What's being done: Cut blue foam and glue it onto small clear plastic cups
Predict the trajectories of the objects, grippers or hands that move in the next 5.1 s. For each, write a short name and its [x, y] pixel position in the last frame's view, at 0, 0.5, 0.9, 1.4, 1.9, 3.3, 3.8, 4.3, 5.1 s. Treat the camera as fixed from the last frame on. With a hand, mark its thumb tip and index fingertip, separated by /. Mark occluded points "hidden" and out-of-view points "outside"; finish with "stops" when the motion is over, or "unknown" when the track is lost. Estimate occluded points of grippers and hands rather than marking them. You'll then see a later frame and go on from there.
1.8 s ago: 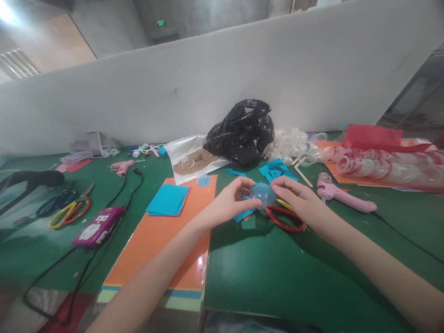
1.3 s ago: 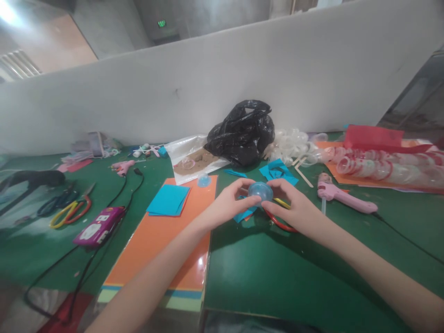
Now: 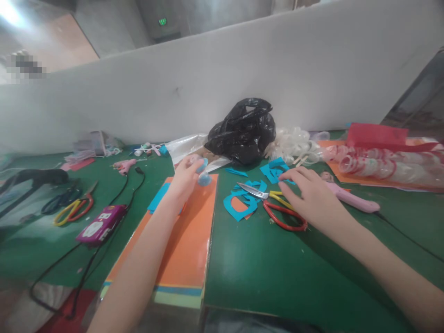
clear plastic cup assembly with blue foam: [199, 162] [201, 161] [177, 155] [178, 154] [184, 156] [182, 153] [186, 155] [173, 154] [189, 152]
wooden craft stick: [303, 174] [303, 174] [303, 174] [303, 174] [303, 174] [303, 174] [295, 163] [269, 161] [211, 159]
right hand: [282, 183]/[279, 185] [275, 187]/[274, 190] [234, 176]/[232, 177] [226, 156]/[226, 151] [231, 150]/[230, 147] [289, 158]/[292, 163] [305, 171]/[305, 180] [276, 163]/[279, 171] [217, 164]/[217, 170]

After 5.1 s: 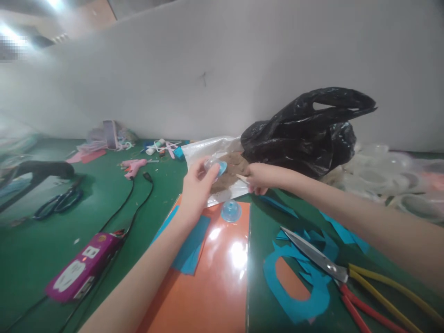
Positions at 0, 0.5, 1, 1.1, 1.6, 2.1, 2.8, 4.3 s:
clear plastic cup assembly with blue foam: [216, 168] [217, 171] [224, 176] [224, 175] [232, 180] [229, 178] [247, 179] [245, 179]
wooden craft stick: [242, 179] [249, 171] [248, 165] [247, 171] [247, 174] [252, 170] [270, 175] [253, 165]
left hand: [218, 164]/[215, 160] [222, 171]/[218, 163] [229, 178]/[226, 165] [229, 178]/[226, 166] [234, 182]/[234, 170] [236, 181]/[233, 169] [250, 182]/[246, 170] [250, 183]/[244, 171]
right hand: [248, 184]/[247, 190] [254, 172]/[257, 178] [258, 172]/[253, 171] [257, 176]/[252, 175] [251, 177]/[248, 178] [259, 173]/[255, 174] [272, 174]/[275, 180] [253, 169]/[249, 165]

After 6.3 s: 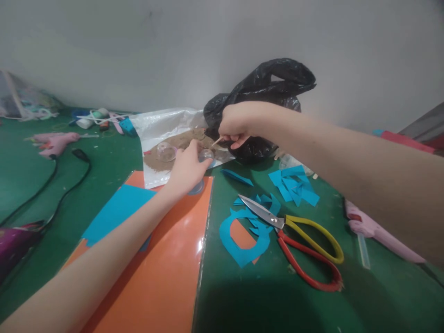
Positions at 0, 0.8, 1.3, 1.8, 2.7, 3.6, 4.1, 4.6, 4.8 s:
clear plastic cup assembly with blue foam: [206, 157] [205, 155] [204, 156] [205, 159] [207, 155] [216, 148] [222, 142] [236, 142] [242, 142]
wooden craft stick: [217, 142] [213, 139] [217, 144] [216, 153] [223, 131] [227, 154] [229, 165] stops
left hand: [209, 160]/[204, 148] [207, 159]/[205, 151] [209, 159]/[201, 147] [208, 161]/[202, 147] [213, 156]/[203, 147] [217, 151]/[216, 140] [212, 146]/[214, 135] [222, 142]/[225, 131] [236, 162]/[240, 131]
right hand: [212, 128]/[210, 123] [215, 146]/[210, 146] [226, 146]/[223, 150] [224, 153]/[222, 157] [233, 138]/[225, 137] [218, 162]/[214, 145] [217, 157]/[216, 133] [226, 149]/[220, 143] [237, 145]/[219, 144]

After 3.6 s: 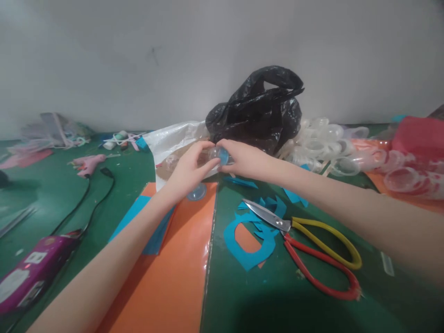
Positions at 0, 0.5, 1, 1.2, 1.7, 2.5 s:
clear plastic cup assembly with blue foam: [218, 155] [223, 149] [234, 149] [238, 148] [258, 178] [281, 206]
wooden craft stick: [226, 160] [229, 171] stops
left hand: [217, 158]/[216, 148] [213, 154]/[215, 143] [219, 150]/[223, 139] [233, 168]/[235, 138] [248, 183]/[261, 166] [276, 233]/[294, 194]
right hand: [220, 168]/[216, 153] [219, 163]/[217, 141] [224, 156]/[220, 150] [231, 152]/[217, 152] [250, 193]/[235, 177] [280, 220]/[272, 194]

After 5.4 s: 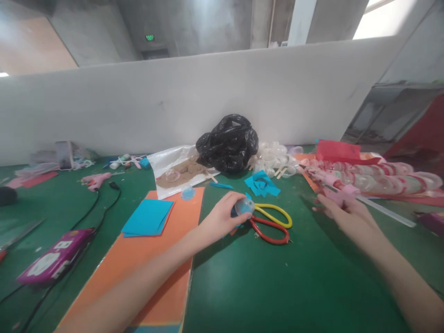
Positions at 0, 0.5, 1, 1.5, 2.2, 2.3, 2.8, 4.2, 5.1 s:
clear plastic cup assembly with blue foam: [243, 207] [245, 207] [239, 199] [215, 179] [246, 211] [247, 215] stops
pink hot glue gun with long glue stick: [336, 191] [317, 197] [303, 204] [286, 212] [319, 198] [324, 196] [291, 214] [290, 216] [294, 218]
scissors with red and yellow handles: [264, 218] [264, 218] [264, 218] [257, 213] [287, 201] stops
left hand: [250, 214]/[248, 201] [249, 216]/[248, 199] [242, 203]/[238, 192] [218, 180]/[215, 178] [251, 218]/[246, 204] [253, 223]/[249, 210] [253, 227]/[249, 212] stops
right hand: [318, 195]/[313, 200] [300, 207]/[306, 224] [283, 219]/[281, 213] [282, 223]/[278, 219] unknown

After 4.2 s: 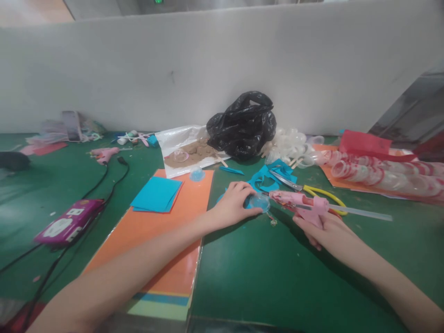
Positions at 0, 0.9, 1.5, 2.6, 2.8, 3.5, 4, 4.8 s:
pink hot glue gun with long glue stick: [305, 206] [309, 208] [311, 210] [311, 210] [313, 210] [348, 208] [370, 206] [343, 208]
right hand: [289, 218]/[314, 244] [291, 220]/[316, 249] [294, 221]/[321, 250] [296, 222]/[324, 251] [296, 221]/[325, 252] unknown

